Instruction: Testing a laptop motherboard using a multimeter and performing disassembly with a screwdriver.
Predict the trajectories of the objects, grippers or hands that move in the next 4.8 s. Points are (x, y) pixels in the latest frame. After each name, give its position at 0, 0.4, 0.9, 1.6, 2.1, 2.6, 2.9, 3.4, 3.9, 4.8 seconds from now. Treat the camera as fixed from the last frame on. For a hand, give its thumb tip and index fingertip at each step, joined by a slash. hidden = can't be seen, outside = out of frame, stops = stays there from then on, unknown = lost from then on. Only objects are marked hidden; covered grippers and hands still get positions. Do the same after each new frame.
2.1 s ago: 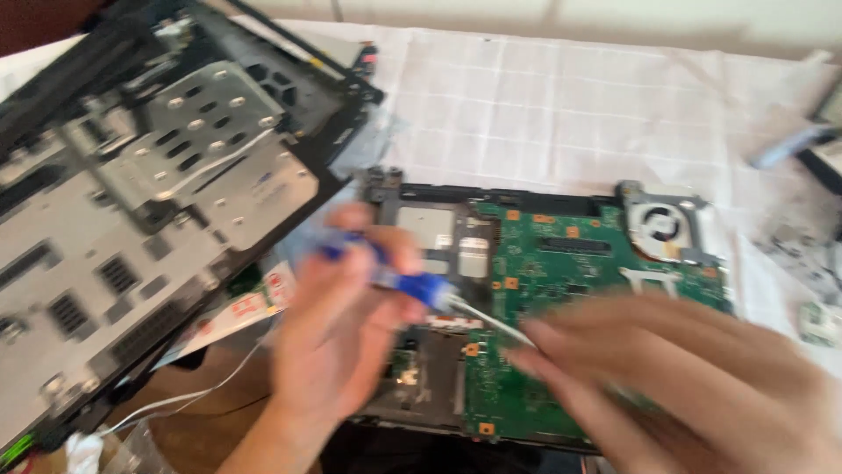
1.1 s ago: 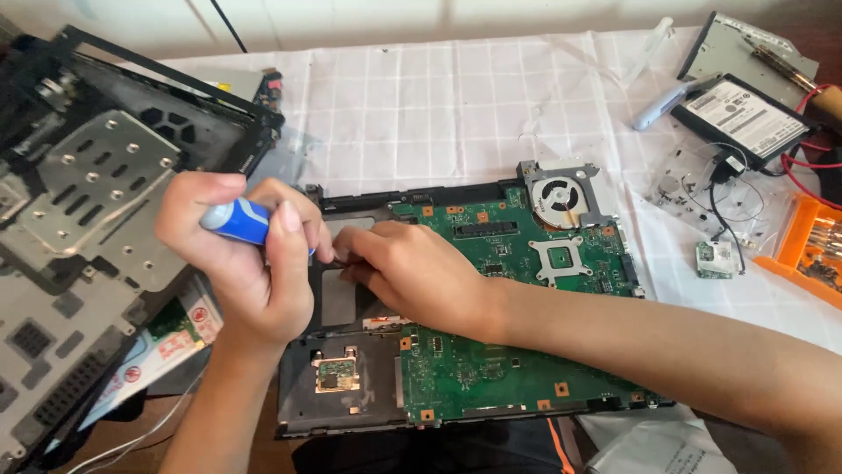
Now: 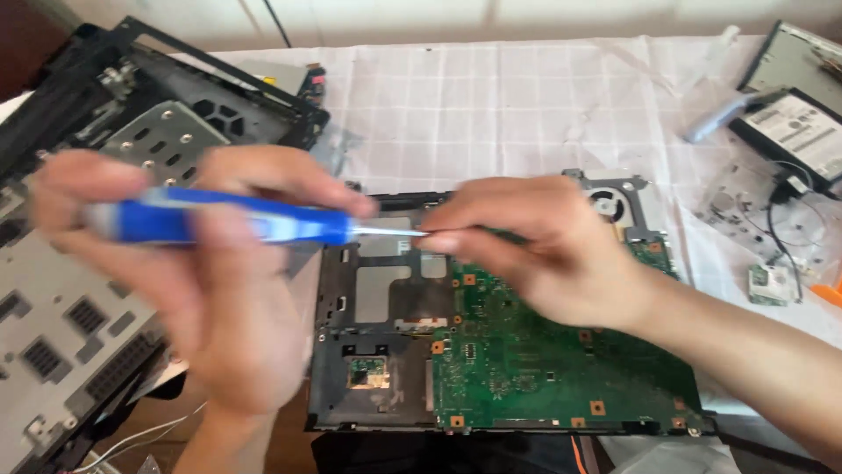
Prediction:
blue-handled screwdriver: (283, 225) (487, 170) (671, 93) (656, 156) (675, 187) (664, 144) (675, 149) (641, 187) (523, 196) (536, 258)
left hand: (212, 193)/(152, 177) (513, 184)/(501, 83) (466, 208)/(469, 179) (463, 202)/(472, 169) (469, 195)/(470, 181) (483, 214)/(478, 196) (484, 211)/(475, 196) (457, 172)/(462, 175) (412, 133)/(425, 131) (405, 139)/(410, 129)
right hand: (436, 254)/(415, 245) (524, 260)/(512, 204) (659, 94)/(644, 105) (671, 139)/(652, 142) (707, 163)/(670, 161) (685, 113)/(657, 134) (698, 134)/(667, 137) (652, 207)/(616, 154) (588, 209)/(515, 180) (581, 279)/(522, 221)

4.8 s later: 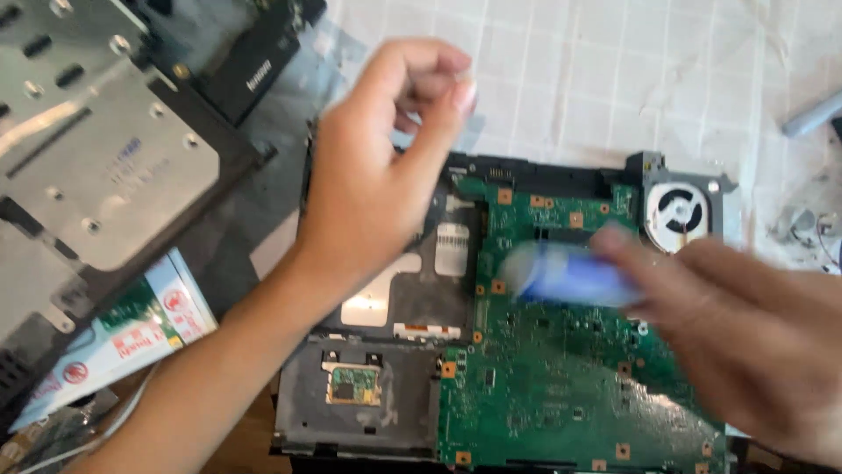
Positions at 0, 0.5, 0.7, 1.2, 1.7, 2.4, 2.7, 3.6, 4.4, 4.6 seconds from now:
blue-handled screwdriver: (592, 279) (551, 402) (541, 400) (619, 408) (778, 413) (740, 405) outside (780, 276) outside outside
left hand: (463, 95)/(466, 72) (462, 113)/(465, 94) (457, 115)/(456, 120) (470, 104)/(461, 106) (492, 143)/(495, 127) (491, 142)/(494, 125) (493, 143)/(492, 127) outside/(723, 367) outside/(666, 423) (539, 470)/(580, 424)
right hand: (643, 316)/(588, 230) (596, 441)/(527, 365) (609, 440)/(519, 379) (692, 460)/(632, 387) outside/(776, 395) outside/(781, 410) outside (702, 391)/(771, 352) outside outside

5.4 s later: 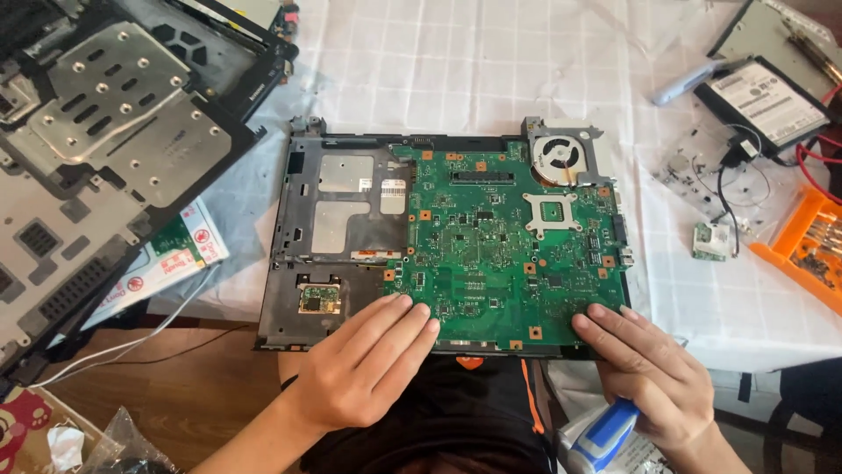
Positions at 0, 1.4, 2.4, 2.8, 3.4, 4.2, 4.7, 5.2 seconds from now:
blue-handled screwdriver: (608, 432) (646, 303) (476, 177) (426, 99) stops
red test probe: hidden hidden outside outside outside outside (609, 106) (447, 119)
left hand: (427, 333)/(434, 323) (354, 246)/(340, 224) (419, 195)/(486, 158) (366, 156)/(420, 115) (432, 243)/(433, 206) (408, 255)/(415, 219) (405, 264)/(413, 218) (339, 285)/(303, 190)
right hand: (599, 364)/(616, 388) (593, 326)/(640, 293) (674, 232)/(685, 192) outside outside unknown

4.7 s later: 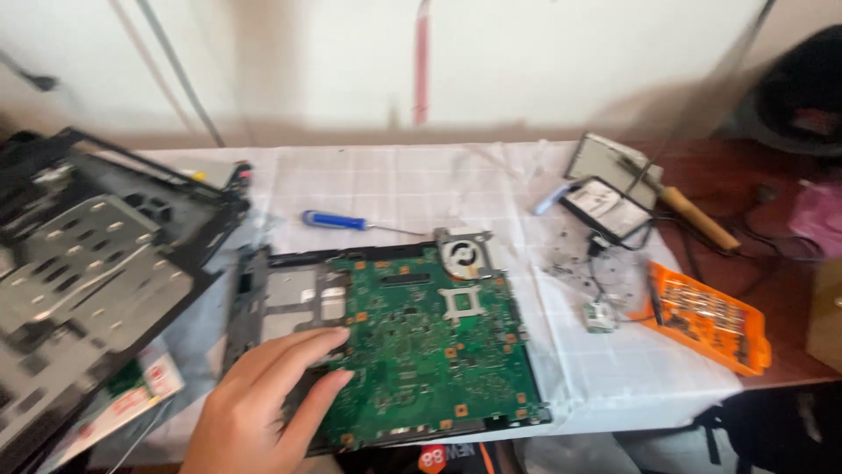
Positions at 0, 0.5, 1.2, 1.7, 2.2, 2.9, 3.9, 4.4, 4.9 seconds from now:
black digital multimeter: hidden (393, 146) (367, 311) (375, 304) (388, 304) (393, 310) (389, 304) (387, 305) (377, 300)
red test probe: (470, 232) (376, 237) stops
left hand: (340, 375)/(344, 336) (283, 404)/(250, 328) (345, 368)/(293, 298) (355, 362)/(337, 320) (371, 318)/(373, 304) (375, 299)/(367, 314) (381, 311)/(374, 287) (357, 300)/(367, 317) (338, 308)/(337, 283)

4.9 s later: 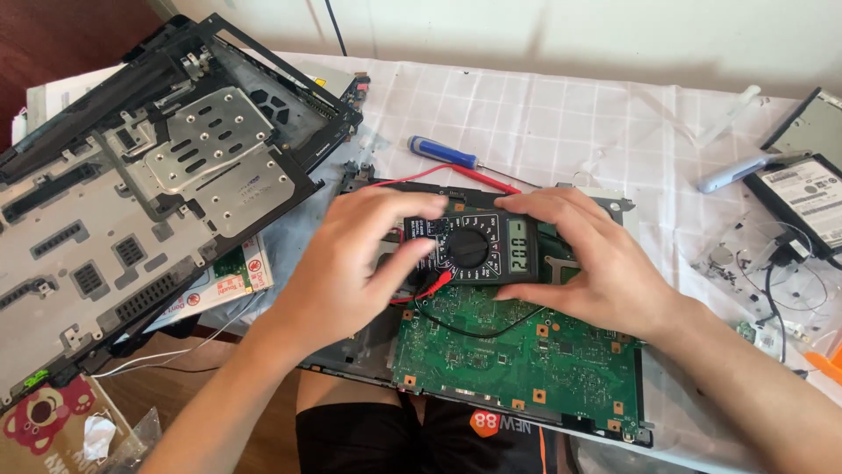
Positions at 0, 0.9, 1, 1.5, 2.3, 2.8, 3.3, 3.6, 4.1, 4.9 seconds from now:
black digital multimeter: (474, 248) (536, 192) (526, 183) (451, 219) (392, 248) (415, 258) (415, 258) (415, 258) (415, 258) (406, 248)
red test probe: (484, 179) (484, 179) (484, 179) (484, 179) (484, 179) (468, 181) (464, 188) (472, 165) (350, 225) (411, 267)
black test probe: (655, 374) (655, 374) (655, 374) (655, 374) (706, 381) (726, 384) (788, 369) outside (589, 176) (581, 227)
left hand: (432, 246)/(437, 218) (369, 252)/(373, 232) (356, 250)/(358, 220) (350, 272)/(349, 230) (357, 277)/(364, 247) (421, 182)/(445, 186) (408, 177)/(441, 178) (408, 176)/(439, 165) (331, 256)/(366, 231) (396, 295)/(419, 275)
right hand: (501, 302)/(506, 207) (554, 234)/(569, 148) (543, 231)/(560, 138) (456, 267)/(492, 167) (592, 351)/(570, 271) (767, 401)/(732, 356) (779, 371)/(769, 345) (779, 270)/(836, 268) (607, 165)/(577, 109) (598, 163)/(572, 224)

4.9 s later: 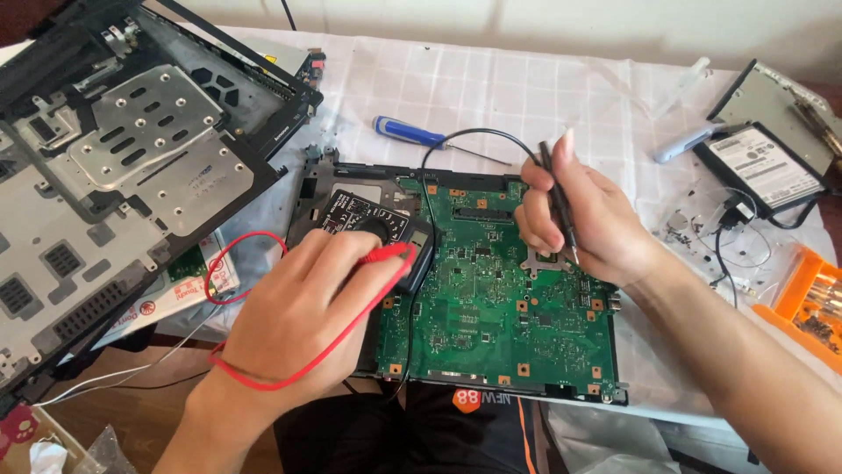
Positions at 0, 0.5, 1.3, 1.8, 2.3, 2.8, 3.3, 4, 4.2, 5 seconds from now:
red test probe: (383, 254) (367, 215) (399, 205) (494, 147) (463, 134) (470, 147) (480, 229) (476, 219) (472, 220) (453, 233)
black test probe: (559, 201) (589, 197) (681, 111) (649, 132) (619, 151) (591, 168) (583, 186) (564, 240) (561, 235) (547, 266)
left hand: (370, 285)/(394, 262) (393, 271)/(370, 224) (361, 230)/(400, 232) (458, 251)/(394, 256) (416, 212)/(411, 198) (418, 234)/(421, 224) (456, 301)/(469, 293) (433, 286)/(439, 271) stops
right hand: (567, 137)/(544, 200) (589, 116)/(564, 177) (737, 79)/(694, 93) (752, 196)/(768, 201) (689, 194)/(719, 215) (572, 210)/(558, 196) (569, 236)/(564, 242) (554, 283)/(538, 275) (550, 285)/(537, 276) (550, 319)/(515, 279)

